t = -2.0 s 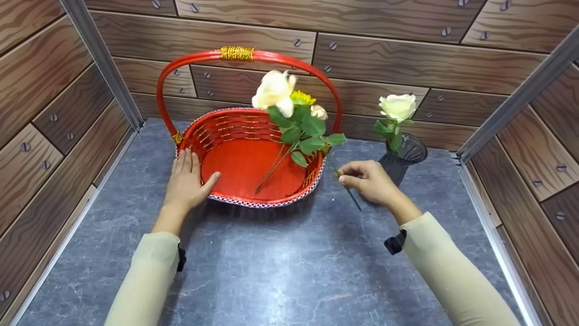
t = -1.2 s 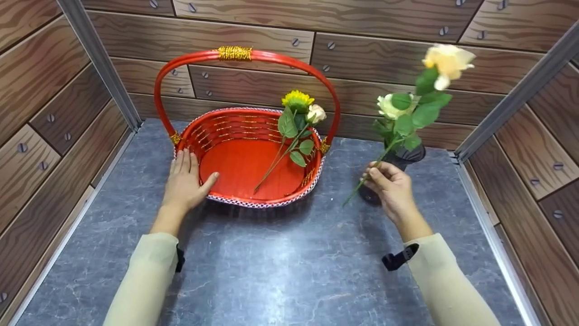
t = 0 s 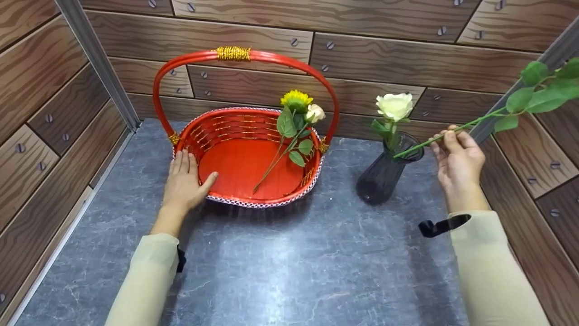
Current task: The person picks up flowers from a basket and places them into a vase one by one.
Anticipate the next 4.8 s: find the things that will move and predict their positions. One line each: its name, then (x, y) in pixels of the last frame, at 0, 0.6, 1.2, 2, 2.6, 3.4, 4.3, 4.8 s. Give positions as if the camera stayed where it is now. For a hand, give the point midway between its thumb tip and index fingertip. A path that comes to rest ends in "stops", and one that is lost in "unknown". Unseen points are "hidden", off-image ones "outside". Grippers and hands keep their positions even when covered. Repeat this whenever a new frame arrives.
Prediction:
large peach rose: (502, 110) (493, 106) (480, 102) (479, 106) (471, 107) (437, 128) stops
right hand: (450, 134) (440, 136) (434, 137) (441, 136) (436, 137) (426, 149) (423, 160) (382, 158)

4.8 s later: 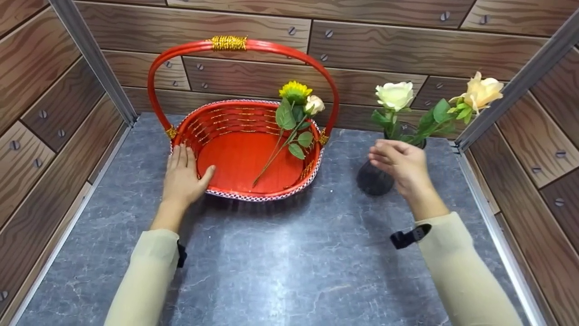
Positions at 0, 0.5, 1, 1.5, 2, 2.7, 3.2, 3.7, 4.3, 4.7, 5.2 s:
right hand: (383, 149) (348, 148) (320, 148) (301, 150) (292, 147) stops

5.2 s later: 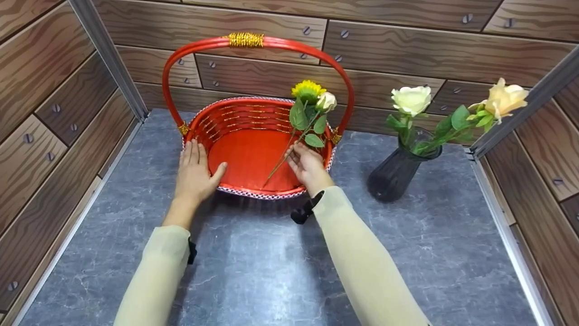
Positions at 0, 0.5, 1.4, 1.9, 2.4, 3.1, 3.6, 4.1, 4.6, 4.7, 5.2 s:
small pale pink rose: (303, 136) (303, 135) (304, 136) (305, 138) (312, 144) (318, 154) (329, 164) (359, 161) (412, 153) (423, 150) (455, 137)
right hand: (302, 149) (302, 149) (304, 153) (305, 159) (312, 165) (318, 182) (328, 193) (353, 193) (395, 183) (403, 180) (431, 159)

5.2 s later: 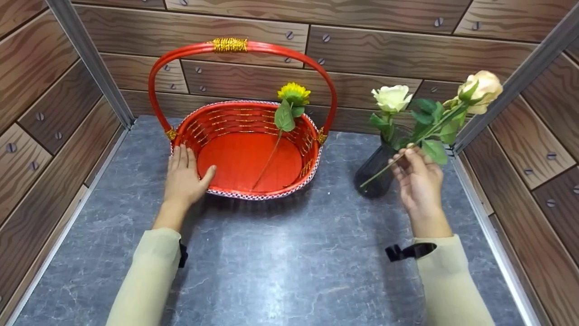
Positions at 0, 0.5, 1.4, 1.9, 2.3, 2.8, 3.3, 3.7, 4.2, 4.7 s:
small pale pink rose: (432, 131) (455, 114) (475, 111) (465, 111) (436, 110) (393, 123) (383, 127) stops
right hand: (411, 153) (428, 136) (446, 129) (438, 133) (422, 134) (405, 138) (395, 143) (399, 143) (395, 145) (341, 154)

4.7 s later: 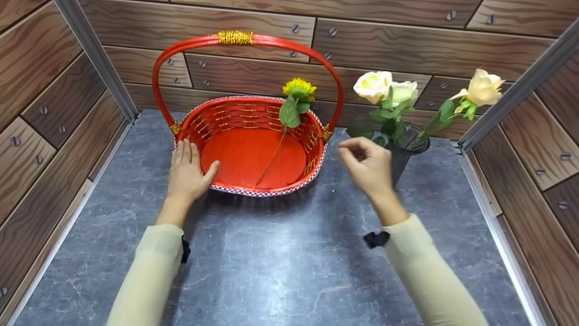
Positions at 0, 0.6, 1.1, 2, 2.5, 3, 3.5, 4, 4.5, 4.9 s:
right hand: (347, 152) (308, 148) (296, 147) (295, 142) (295, 143) (296, 145) (295, 147) (295, 148) (293, 145) (292, 142)

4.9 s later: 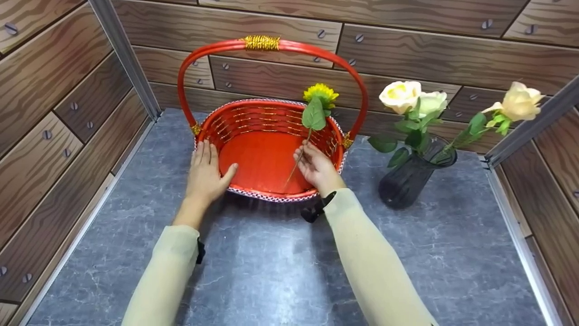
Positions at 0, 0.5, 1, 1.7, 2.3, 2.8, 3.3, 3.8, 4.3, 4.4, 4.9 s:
yellow sunflower: (311, 127) (309, 127) (304, 124) (320, 118) (325, 124) (333, 138) (343, 158) (366, 169) (400, 178) (407, 175) (469, 155)
right hand: (311, 148) (308, 148) (304, 149) (318, 145) (326, 151) (334, 172) (349, 195) (360, 207) (380, 208) (385, 204) (428, 179)

